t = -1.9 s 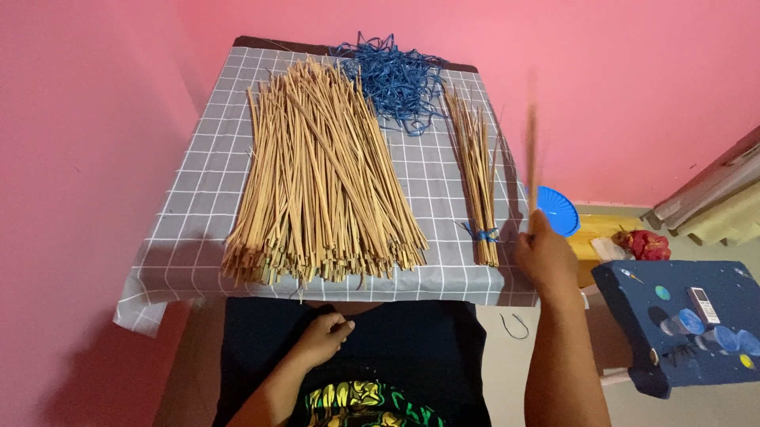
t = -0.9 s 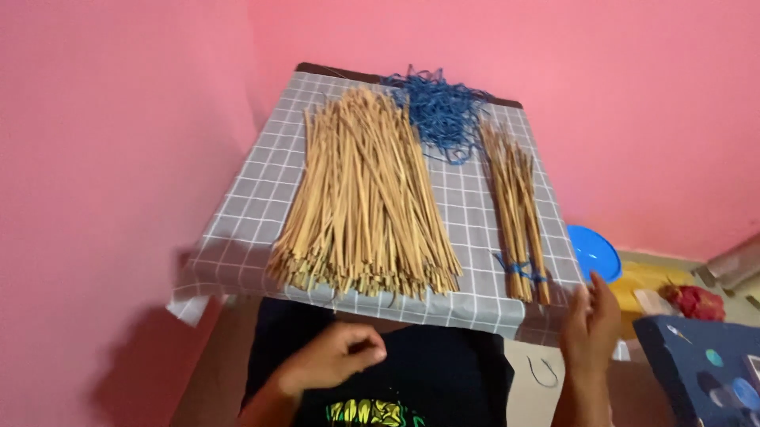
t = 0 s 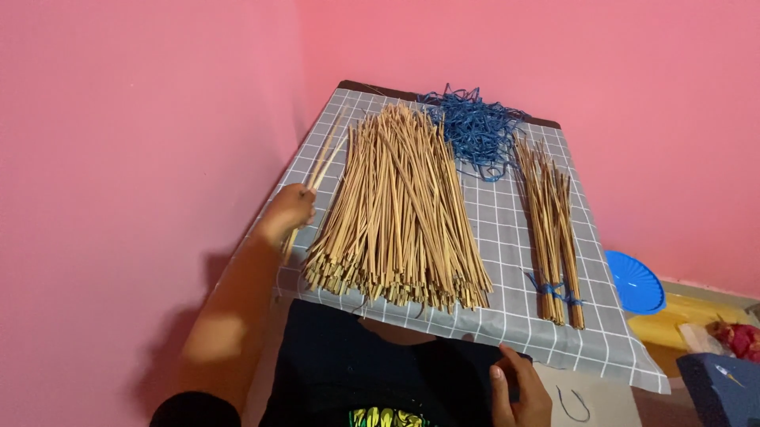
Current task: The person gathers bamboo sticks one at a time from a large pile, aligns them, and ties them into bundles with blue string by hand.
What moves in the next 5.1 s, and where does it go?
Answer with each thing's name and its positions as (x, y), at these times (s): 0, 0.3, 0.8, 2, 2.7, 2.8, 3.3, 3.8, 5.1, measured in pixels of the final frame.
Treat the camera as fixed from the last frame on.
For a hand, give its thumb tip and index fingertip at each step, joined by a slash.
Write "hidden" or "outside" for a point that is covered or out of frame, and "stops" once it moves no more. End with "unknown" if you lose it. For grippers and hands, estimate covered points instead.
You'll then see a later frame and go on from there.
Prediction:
bunch of loose bamboo sticks: (311, 184) (302, 145) (409, 214) (594, 169) (594, 164) (595, 164) (618, 214) (602, 220) (601, 265)
thin bamboo sticks: hidden hidden hidden (326, 214) (313, 159) (309, 159) (407, 172) (456, 185) (452, 211)
left hand: (313, 192)/(317, 204) (301, 181)/(309, 186) (397, 269)/(412, 262) (329, 214)/(325, 218) (288, 217)/(289, 216) (287, 214)/(292, 215) (367, 259)/(376, 259) (422, 300)/(426, 302) (424, 315)/(427, 304)
right hand: (496, 368)/(500, 346) (493, 364)/(497, 344) (393, 329)/(390, 338) (505, 253)/(495, 271) (506, 254)/(497, 268) (506, 255)/(496, 270) (471, 270)/(467, 262) (454, 283)/(438, 278) (462, 291)/(458, 289)

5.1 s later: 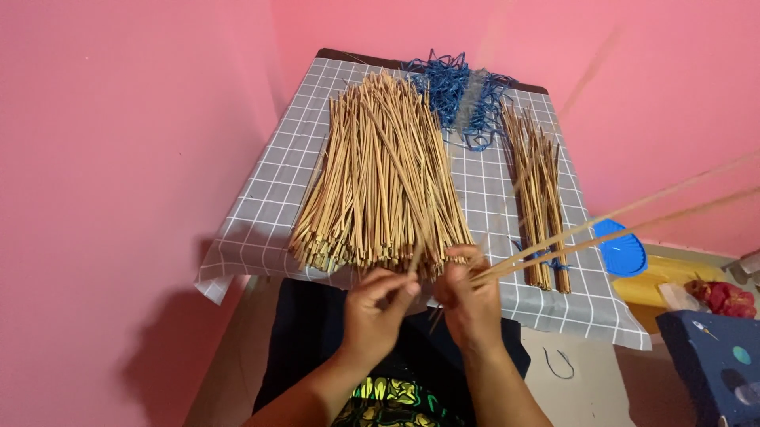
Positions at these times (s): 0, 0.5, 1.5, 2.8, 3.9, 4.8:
bunch of loose bamboo sticks: (594, 231) (643, 195) (588, 142) (611, 162) (625, 221) (578, 198)
thin bamboo sticks: hidden hidden (302, 181) (326, 94) (361, 158) (377, 176)
left hand: (416, 291)/(419, 280) (372, 289)/(371, 278) (296, 193)/(297, 201) (323, 117)/(328, 121) (369, 220)/(378, 224) (390, 257)/(397, 251)
right hand: (454, 264)/(450, 263) (591, 188)/(563, 203) (493, 226)/(488, 245) (501, 227)/(497, 241) (465, 248)/(460, 243) (418, 276)/(425, 264)

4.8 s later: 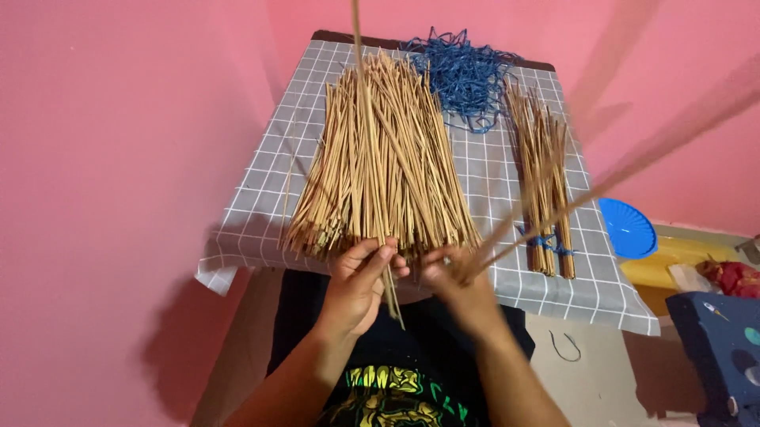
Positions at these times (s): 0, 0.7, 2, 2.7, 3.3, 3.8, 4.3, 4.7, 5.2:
bunch of loose bamboo sticks: (582, 184) (568, 176) (312, 200) (596, 309) (464, 181) (399, 187) (562, 178) (520, 180) (627, 146)
thin bamboo sticks: (372, 166) (321, 182) hidden hidden hidden hidden hidden hidden hidden
left hand: (387, 250)/(394, 242) (372, 245)/(380, 229) (382, 231)/(395, 224) (406, 269)/(409, 269) (394, 257)/(403, 257) (411, 266)/(411, 274) (395, 262)/(412, 257) (409, 271)/(413, 260) (297, 219)/(301, 218)
right hand: (416, 268)/(424, 255) (414, 281)/(404, 280) (387, 337)/(374, 353) (436, 274)/(432, 253) (418, 276)/(414, 278) (400, 309)/(404, 337) (423, 281)/(409, 272) (413, 301)/(404, 286) (517, 207)/(508, 211)

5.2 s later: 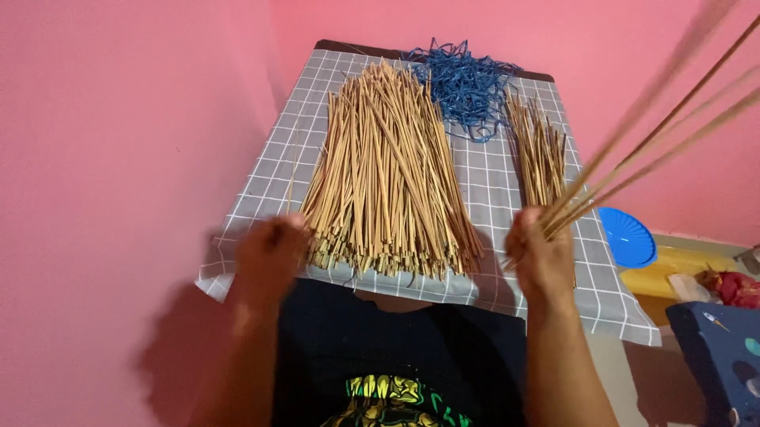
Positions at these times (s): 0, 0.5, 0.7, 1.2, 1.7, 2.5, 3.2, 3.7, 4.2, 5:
bunch of loose bamboo sticks: (629, 154) (595, 140) (633, 157) (617, 140) (650, 184) (607, 127) (467, 163) (527, 180) (384, 191) (416, 214)
thin bamboo stick: hidden hidden hidden hidden hidden (308, 161) (408, 163) (415, 188) hidden hidden
left hand: (301, 224)/(305, 223) (284, 199)/(278, 210) (284, 202)/(274, 207) (297, 231)/(303, 225) (326, 239)/(321, 238) (293, 186)/(300, 201) (403, 256)/(417, 251) (430, 272)/(392, 230) (407, 218)/(406, 253) (453, 257)/(445, 297)
right hand: (520, 214)/(511, 218) (508, 216)/(491, 229) (529, 214)/(503, 223) (487, 236)/(475, 234) (537, 204)/(513, 204) (511, 225)/(495, 238) (397, 288)/(401, 301) (411, 293)/(401, 312) (411, 319)/(411, 311) (433, 358)/(440, 328)

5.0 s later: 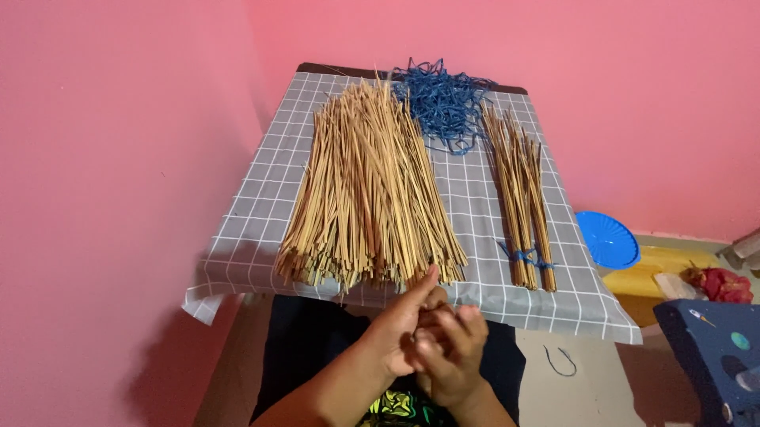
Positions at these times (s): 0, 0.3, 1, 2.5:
bunch of loose bamboo sticks: (398, 225) (485, 199) (544, 187) (583, 134)
left hand: (435, 266)/(429, 306) (454, 318)/(441, 324) (412, 304)/(425, 312) (294, 216)/(292, 221)
right hand: (420, 367)/(425, 336) (443, 310)/(431, 277) (462, 256)/(450, 275) (491, 226)/(478, 254)

